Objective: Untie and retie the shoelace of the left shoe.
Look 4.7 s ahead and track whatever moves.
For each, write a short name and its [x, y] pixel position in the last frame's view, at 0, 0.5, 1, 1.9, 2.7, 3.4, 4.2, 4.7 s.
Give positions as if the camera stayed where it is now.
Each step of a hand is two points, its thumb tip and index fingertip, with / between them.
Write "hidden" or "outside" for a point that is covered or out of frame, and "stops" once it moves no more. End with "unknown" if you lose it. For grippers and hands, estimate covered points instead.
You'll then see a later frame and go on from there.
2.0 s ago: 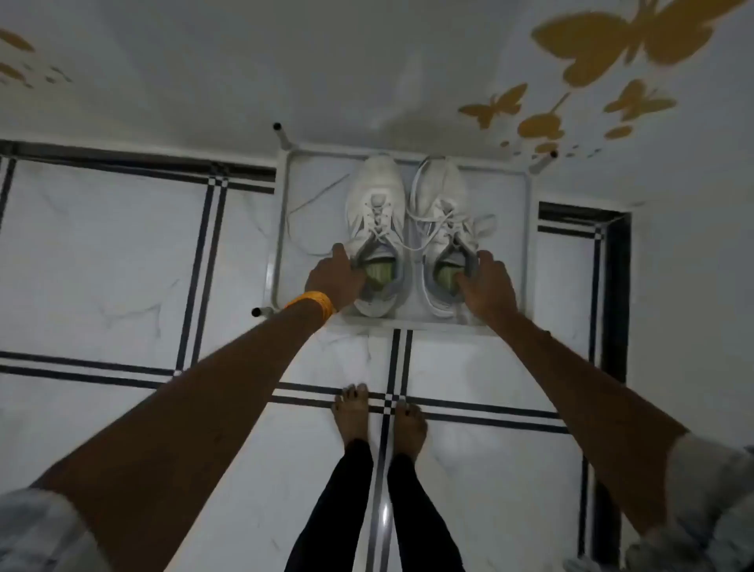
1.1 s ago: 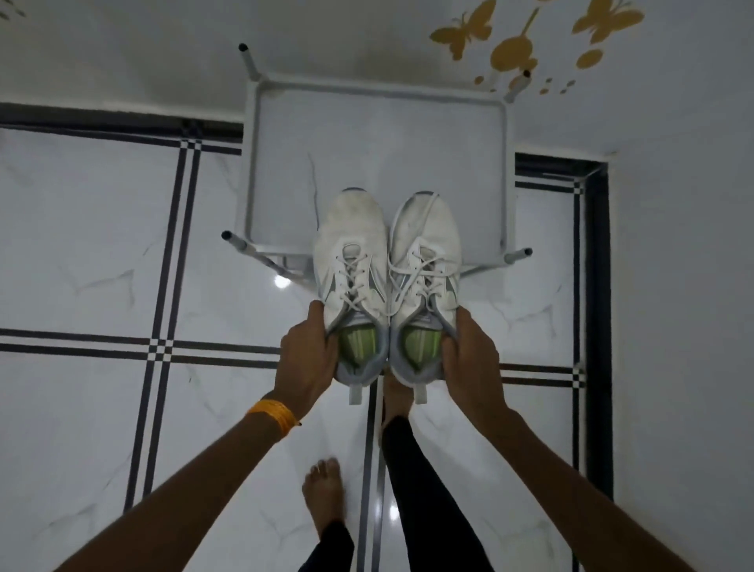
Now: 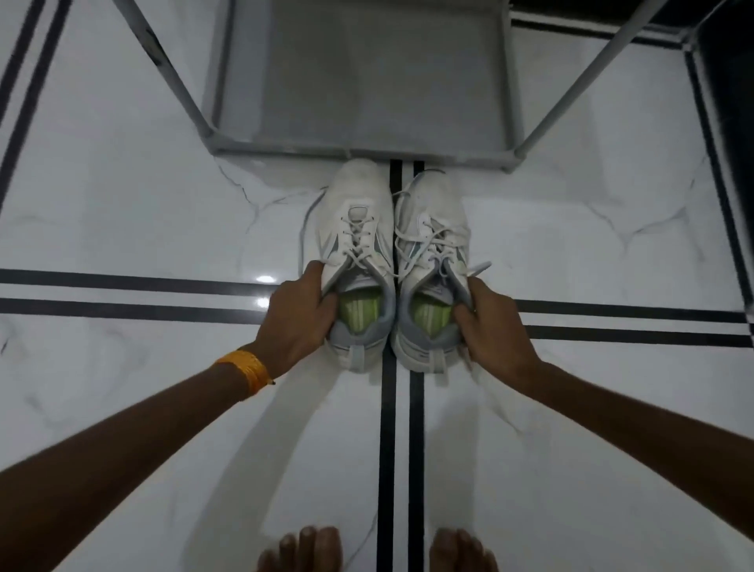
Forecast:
white sneaker with green insole: [357, 267] [358, 291] [359, 295] [360, 307] [358, 322] [360, 324] [359, 310] [359, 313]
white sneaker with green insole: [431, 271] [435, 316] stops
left hand: [335, 281]/[331, 276] [345, 267]/[344, 266] [330, 267]/[331, 270] [336, 268]/[297, 289] [404, 175]/[389, 218] [383, 186]/[378, 158] [384, 195]/[379, 201] [370, 192]/[372, 191]
right hand: [458, 301]/[456, 305] [403, 275]/[396, 270] [391, 276]/[400, 289] [405, 278]/[431, 297] [386, 246]/[386, 220] [469, 66]/[452, 70] [402, 198]/[405, 166] [378, 212]/[346, 222]

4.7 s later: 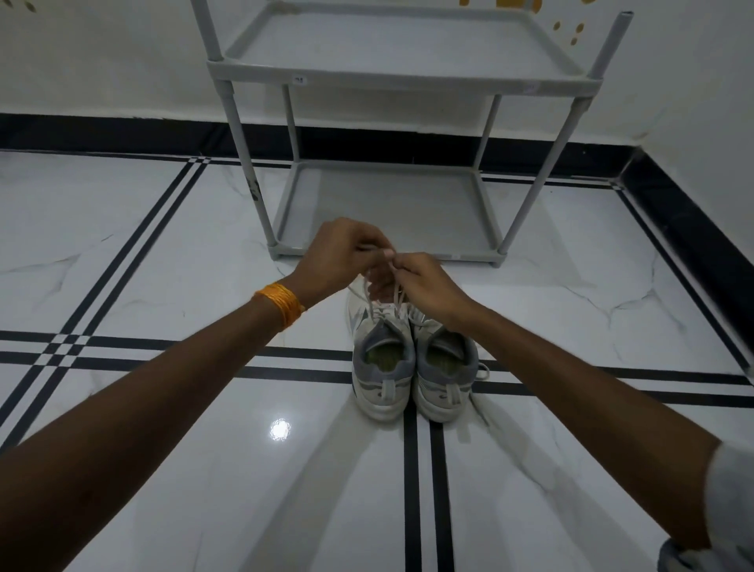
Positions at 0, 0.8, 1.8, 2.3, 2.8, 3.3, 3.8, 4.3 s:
left hand: [388, 251]/[389, 253] [389, 249]/[395, 266] [376, 318]/[377, 315] [351, 331]/[352, 332] [367, 321]/[361, 329] [369, 306]/[374, 301] [379, 307]/[359, 302] [385, 309]/[379, 311]
right hand: [394, 268]/[372, 277] [392, 272]/[399, 268] [408, 329]/[403, 329] [430, 331]/[424, 334] [390, 317]/[387, 324] [388, 307]/[382, 300] [383, 305]/[385, 307] [390, 314]/[394, 304]

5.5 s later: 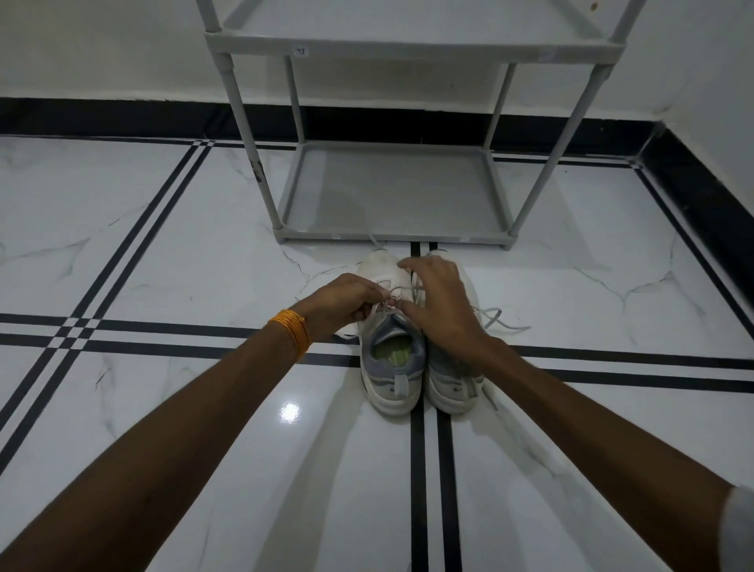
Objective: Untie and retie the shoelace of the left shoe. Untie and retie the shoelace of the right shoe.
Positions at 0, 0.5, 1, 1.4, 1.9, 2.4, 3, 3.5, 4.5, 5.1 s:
white sneaker with green insole: [390, 334] [390, 335] [387, 333] [386, 330] [384, 329] [386, 329] [389, 332] [384, 335] [362, 332] [371, 332]
left hand: [385, 295]/[389, 309] [384, 296]/[391, 301] [359, 298]/[363, 297] [355, 301]/[346, 295] [327, 313]/[324, 316] [314, 316]/[310, 328] [375, 304]/[385, 280] [350, 344]/[361, 322] [377, 300]/[379, 282] [449, 318]/[438, 324]
right hand: [398, 299]/[398, 271] [394, 293]/[397, 295] [421, 305]/[426, 314] [424, 306]/[429, 296] [446, 300]/[436, 281] [452, 312]/[441, 294] [394, 322]/[395, 302] [419, 323]/[414, 317] [465, 297]/[457, 285] [476, 327]/[491, 329]

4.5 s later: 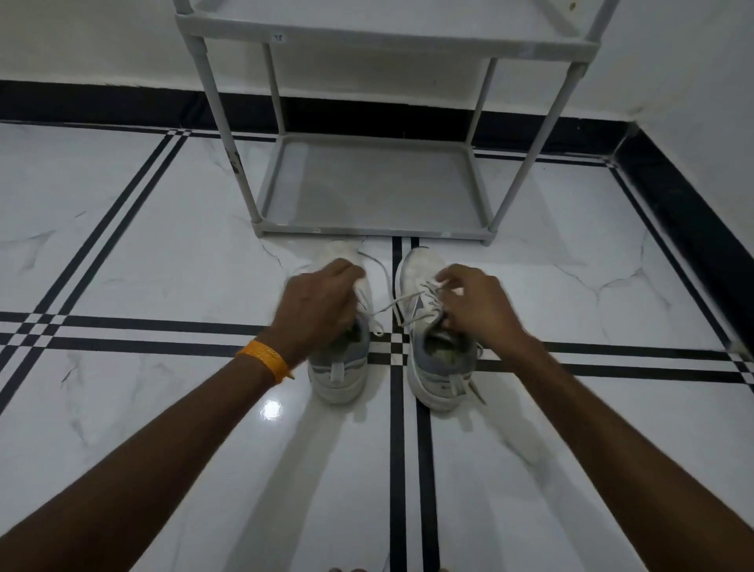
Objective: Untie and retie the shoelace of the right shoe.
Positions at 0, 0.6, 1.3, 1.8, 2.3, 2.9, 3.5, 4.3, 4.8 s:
white sneaker with green insole: [435, 329] [435, 332] [428, 331] [421, 333] [425, 335] [426, 335] [426, 336] [424, 335] [418, 332]
left hand: [357, 294]/[359, 276] [429, 312]/[418, 318] [427, 321]/[405, 322] [436, 261]/[402, 275] [457, 269]/[432, 274] [447, 261]/[448, 263] [452, 270]/[447, 231] [427, 264]/[433, 263] [349, 287]/[354, 282]
right hand: [444, 291]/[437, 279] [455, 321]/[469, 322] [441, 319]/[467, 318] [449, 285]/[476, 290] [453, 238]/[435, 226] [466, 202]/[467, 230] [459, 228]/[449, 225] [450, 260]/[453, 267] [497, 317]/[521, 312]

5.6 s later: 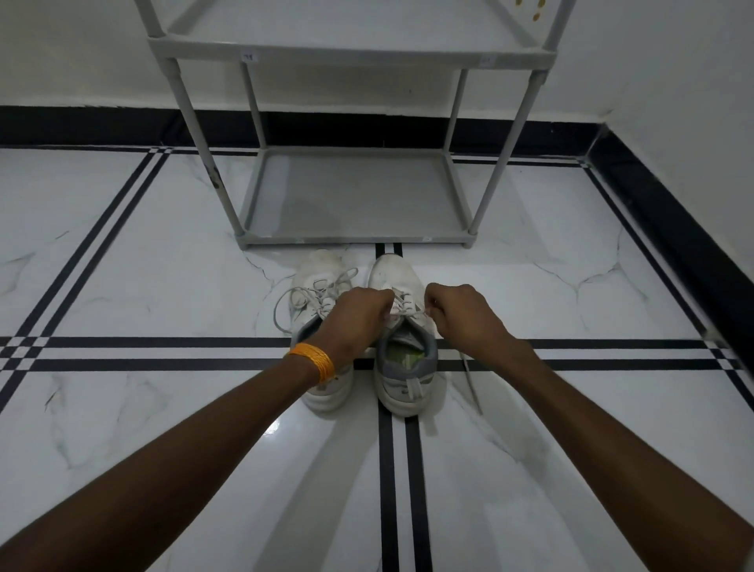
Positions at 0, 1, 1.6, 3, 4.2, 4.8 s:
left hand: [385, 313]/[382, 317] [367, 316]/[363, 318] [389, 289]/[396, 296] [404, 304]/[396, 306] [401, 303]/[404, 318] [361, 306]/[365, 304]
right hand: [429, 306]/[430, 309] [430, 304]/[422, 312] [409, 298]/[402, 290] [406, 310]/[400, 302] [399, 314]/[406, 305] [439, 325]/[447, 335]

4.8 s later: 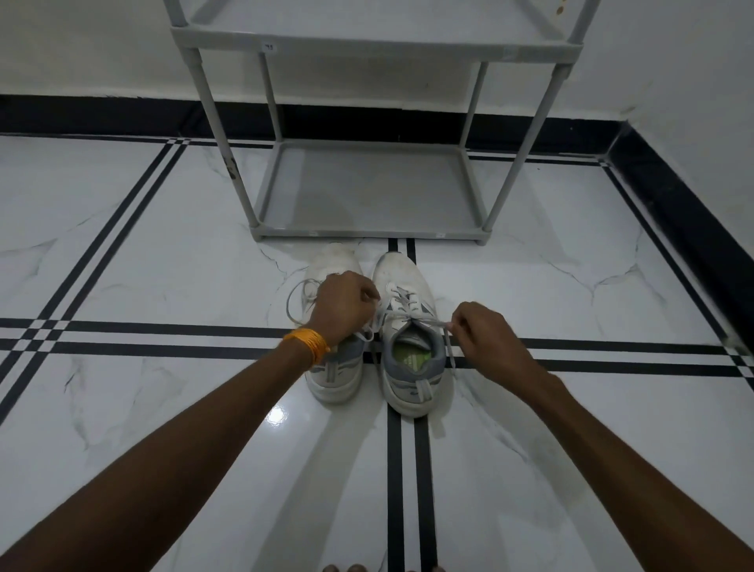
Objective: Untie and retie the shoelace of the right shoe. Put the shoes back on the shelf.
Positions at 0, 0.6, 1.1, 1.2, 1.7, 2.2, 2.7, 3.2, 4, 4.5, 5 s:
white sneaker with green insole: [333, 324] [333, 324] [333, 324] [333, 324] [333, 324] [333, 324] [333, 324] [333, 324] [341, 309] [338, 200] outside
white sneaker with green insole: [409, 334] [409, 335] [410, 334] [409, 334] [409, 334] [408, 334] [410, 336] [411, 337] [400, 318] [426, 224] outside
left hand: [374, 300]/[377, 298] [380, 310]/[379, 309] [356, 306]/[363, 302] [357, 304]/[363, 299] [350, 303]/[357, 304] [410, 320]/[418, 311] [404, 329]/[404, 320] [399, 322]/[402, 315] [330, 313]/[321, 281] [317, 230]/[304, 178] outside
right hand: [452, 321]/[459, 331] [449, 311]/[464, 322] [467, 315]/[485, 331] [458, 319]/[480, 336] [458, 327]/[470, 331] [420, 315]/[428, 310] [433, 320]/[437, 328] [431, 319]/[433, 328] [422, 321]/[426, 321] [466, 235]/[457, 226] outside

